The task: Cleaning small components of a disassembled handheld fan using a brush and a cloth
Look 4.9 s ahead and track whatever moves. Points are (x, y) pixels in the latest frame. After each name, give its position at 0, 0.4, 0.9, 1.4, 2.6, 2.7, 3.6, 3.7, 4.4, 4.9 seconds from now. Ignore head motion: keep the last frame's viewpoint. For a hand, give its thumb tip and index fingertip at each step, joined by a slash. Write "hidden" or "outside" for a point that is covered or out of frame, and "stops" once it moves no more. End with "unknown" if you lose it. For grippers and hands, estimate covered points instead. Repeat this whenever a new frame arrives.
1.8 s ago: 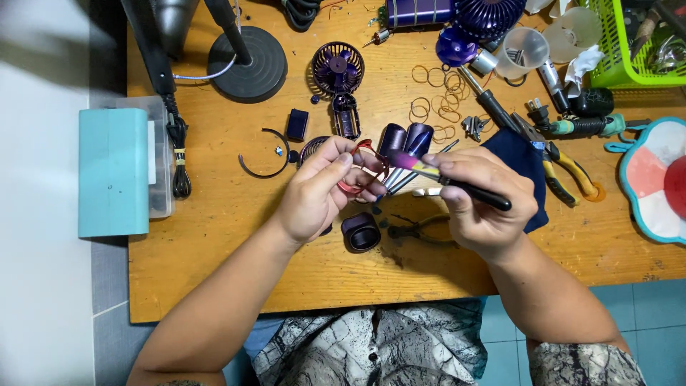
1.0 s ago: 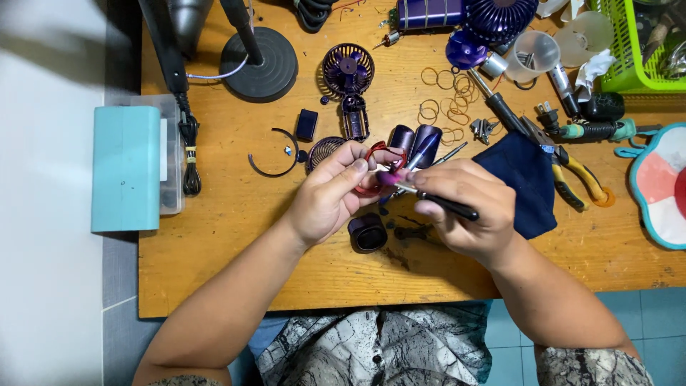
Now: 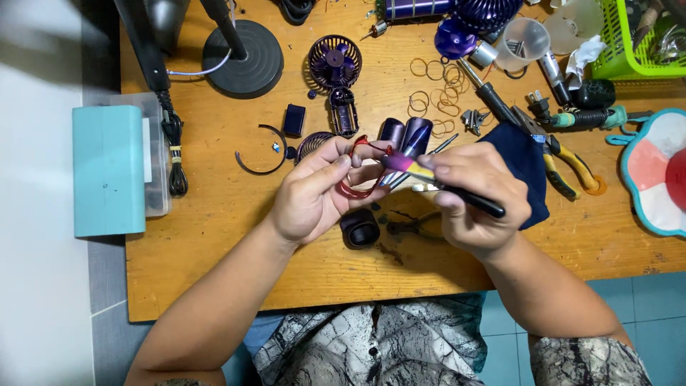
black-handled brush with purple bristles: (442, 184) (416, 201) (439, 195) (440, 189) (426, 194) (421, 196) (421, 202) (418, 201) (428, 200) (428, 200)
red and dark purple fan frame: (362, 167) (365, 168) (363, 172) (361, 166) (368, 171) (368, 171) (374, 170) (373, 167) (367, 168) (379, 174)
left hand: (348, 157)/(356, 164) (350, 155)/(361, 162) (349, 156)/(360, 164) (346, 154)/(356, 161) (352, 156)/(361, 163) (352, 160)/(361, 167) (368, 168)/(376, 172) (367, 168)/(379, 170) (368, 178)/(374, 131) (374, 179)/(390, 144)
right hand: (428, 201)/(425, 179) (412, 206)/(407, 190) (436, 208)/(430, 185) (426, 204)/(417, 184) (410, 210)/(404, 189) (410, 212)/(404, 190) (402, 215)/(397, 196) (402, 212)/(397, 194) (428, 201)/(415, 190) (418, 205)/(411, 189)

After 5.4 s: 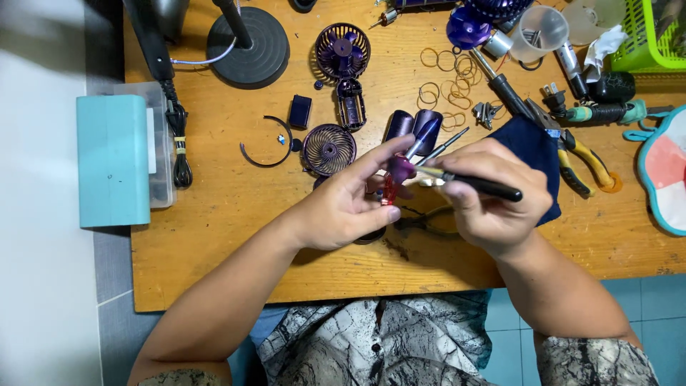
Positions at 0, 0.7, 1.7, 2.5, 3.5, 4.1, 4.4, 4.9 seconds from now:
black-handled brush with purple bristles: (454, 179) (442, 184) (487, 164) (403, 181) (444, 185) (477, 163) (444, 179) (436, 184)
red and dark purple fan frame: (389, 184) (387, 174) (367, 170) (364, 171) (390, 165) (378, 163) (379, 170) (380, 168)
left hand: (398, 214)/(412, 143) (389, 200)/(398, 125) (375, 186)/(391, 141) (353, 176)/(374, 173) (377, 178)/(383, 125) (404, 207)/(380, 116) (404, 216)/(393, 124) (396, 206)/(391, 122)
right hand: (445, 183)/(441, 167) (425, 193)/(426, 177) (490, 152)/(471, 156) (407, 188)/(401, 174) (408, 185)/(400, 181) (509, 159)/(460, 139) (448, 179)/(433, 174) (439, 177)/(426, 173)

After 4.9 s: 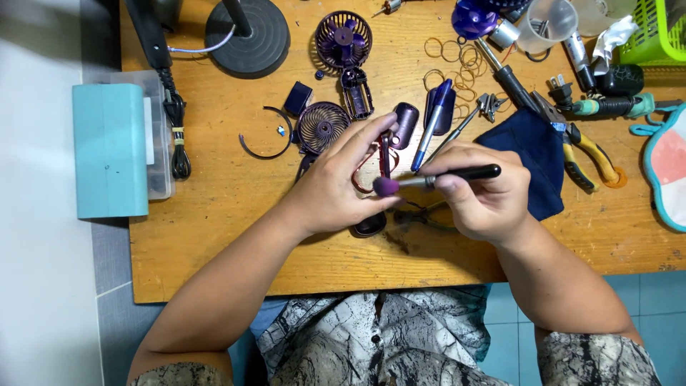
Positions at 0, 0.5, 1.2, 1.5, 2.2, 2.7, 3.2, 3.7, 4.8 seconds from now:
black-handled brush with purple bristles: (437, 179) (436, 181) (437, 175) (432, 184) (440, 180) (444, 192) (441, 190) (448, 190) (454, 178)
red and dark purple fan frame: (381, 162) (382, 165) (383, 167) (384, 168) (378, 165) (378, 167) (375, 177) (385, 170) (383, 169)
left hand: (396, 201)/(392, 115) (396, 200)/(395, 120) (397, 200)/(397, 122) (397, 200)/(398, 120) (396, 208)/(386, 116) (401, 205)/(400, 128) (400, 208)/(406, 157) (394, 198)/(399, 135) (395, 185)/(402, 140)
right hand: (441, 172)/(427, 168) (438, 169)/(425, 171) (440, 166)/(427, 165) (433, 173)/(422, 172) (437, 180)/(423, 176) (441, 193)/(427, 184) (447, 196)/(432, 181) (458, 190)/(436, 178) (466, 174)/(444, 168)

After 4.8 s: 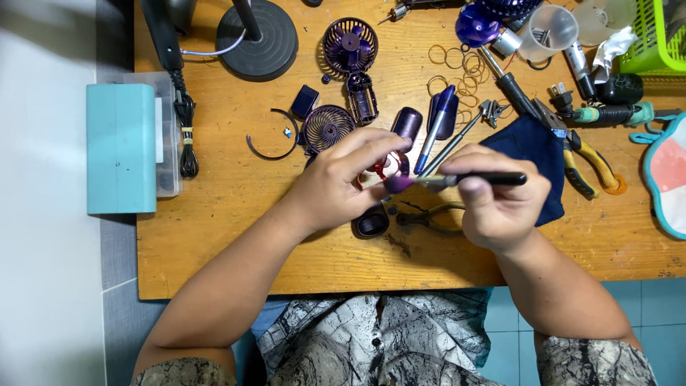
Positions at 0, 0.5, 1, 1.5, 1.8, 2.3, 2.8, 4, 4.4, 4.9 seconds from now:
black-handled brush with purple bristles: (457, 180) (464, 176) (460, 177) (471, 165) (472, 172) (458, 187) (439, 198) (434, 199) (448, 175) (441, 196)
left hand: (399, 187)/(406, 143) (395, 186)/(405, 140) (402, 194)/(401, 140) (398, 193)/(404, 143) (404, 191)/(404, 138) (402, 190)/(401, 124) (395, 213)/(407, 128) (401, 213)/(399, 124) (402, 213)/(404, 123) (395, 207)/(403, 122)
right hand: (468, 176)/(447, 170) (474, 175)/(454, 166) (467, 176)/(449, 167) (490, 170)/(467, 156) (477, 184)/(456, 170) (468, 199)/(451, 175) (440, 203)/(428, 186) (440, 197)/(426, 190) (452, 180)/(440, 166) (447, 192)/(429, 185)

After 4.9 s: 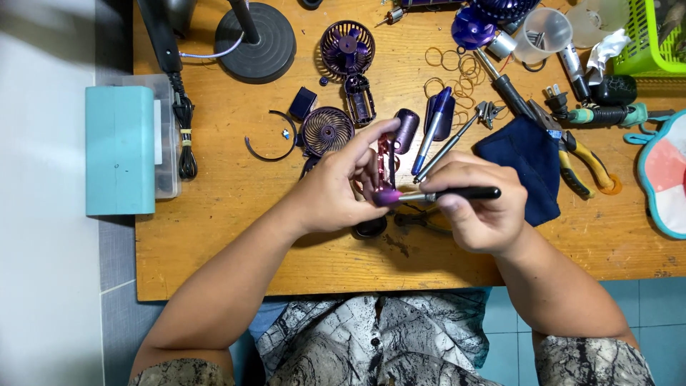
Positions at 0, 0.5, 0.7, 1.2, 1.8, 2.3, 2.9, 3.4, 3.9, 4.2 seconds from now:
black-handled brush with purple bristles: (437, 195) (443, 183) (446, 183) (439, 207) (445, 190) (447, 196) (437, 202) (435, 187) (444, 198) (452, 191)
red and dark purple fan frame: (386, 165) (387, 165) (388, 165) (389, 169) (390, 176) (390, 183) (384, 176) (382, 183) (377, 178) (383, 175)
left hand: (393, 207)/(399, 123) (394, 213)/(399, 125) (395, 215)/(399, 127) (391, 218)/(399, 132) (402, 218)/(410, 137) (397, 212)/(404, 153) (391, 199)/(410, 164) (392, 189)/(410, 171) (379, 191)/(408, 152) (385, 201)/(405, 152)
right hand: (444, 191)/(426, 185) (448, 187)/(431, 176) (453, 187)/(435, 175) (441, 209)/(424, 197) (448, 199)/(435, 180) (451, 210)/(436, 190) (438, 212)/(425, 192) (428, 208)/(419, 183) (445, 196)/(427, 190) (453, 188)/(434, 181)

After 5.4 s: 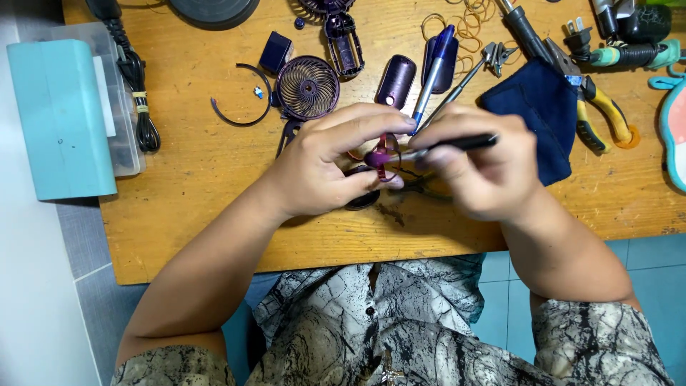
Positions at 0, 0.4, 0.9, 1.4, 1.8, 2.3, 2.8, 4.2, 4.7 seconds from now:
black-handled brush with purple bristles: (431, 150) (454, 134) (452, 144) (454, 120) (434, 149) (432, 154) (448, 156) (403, 172) (398, 187)
red and dark purple fan frame: (386, 155) (388, 160) (384, 158) (376, 131) (372, 119) (376, 124) (353, 118) (368, 124) (367, 128)
left hand: (398, 178)/(406, 124) (390, 160)/(406, 126) (387, 155)/(405, 127) (395, 173)/(395, 104) (393, 156)/(391, 107) (395, 159)/(392, 124) (384, 138)/(363, 111) (331, 111)/(377, 82) (346, 155)/(377, 96)
right hand: (429, 150)/(414, 143) (453, 135)/(427, 134) (469, 127)/(434, 136) (463, 126)/(442, 107) (421, 164)/(416, 134) (418, 167)/(414, 139) (448, 173)/(439, 141) (391, 188)/(385, 165) (387, 194)/(378, 175)

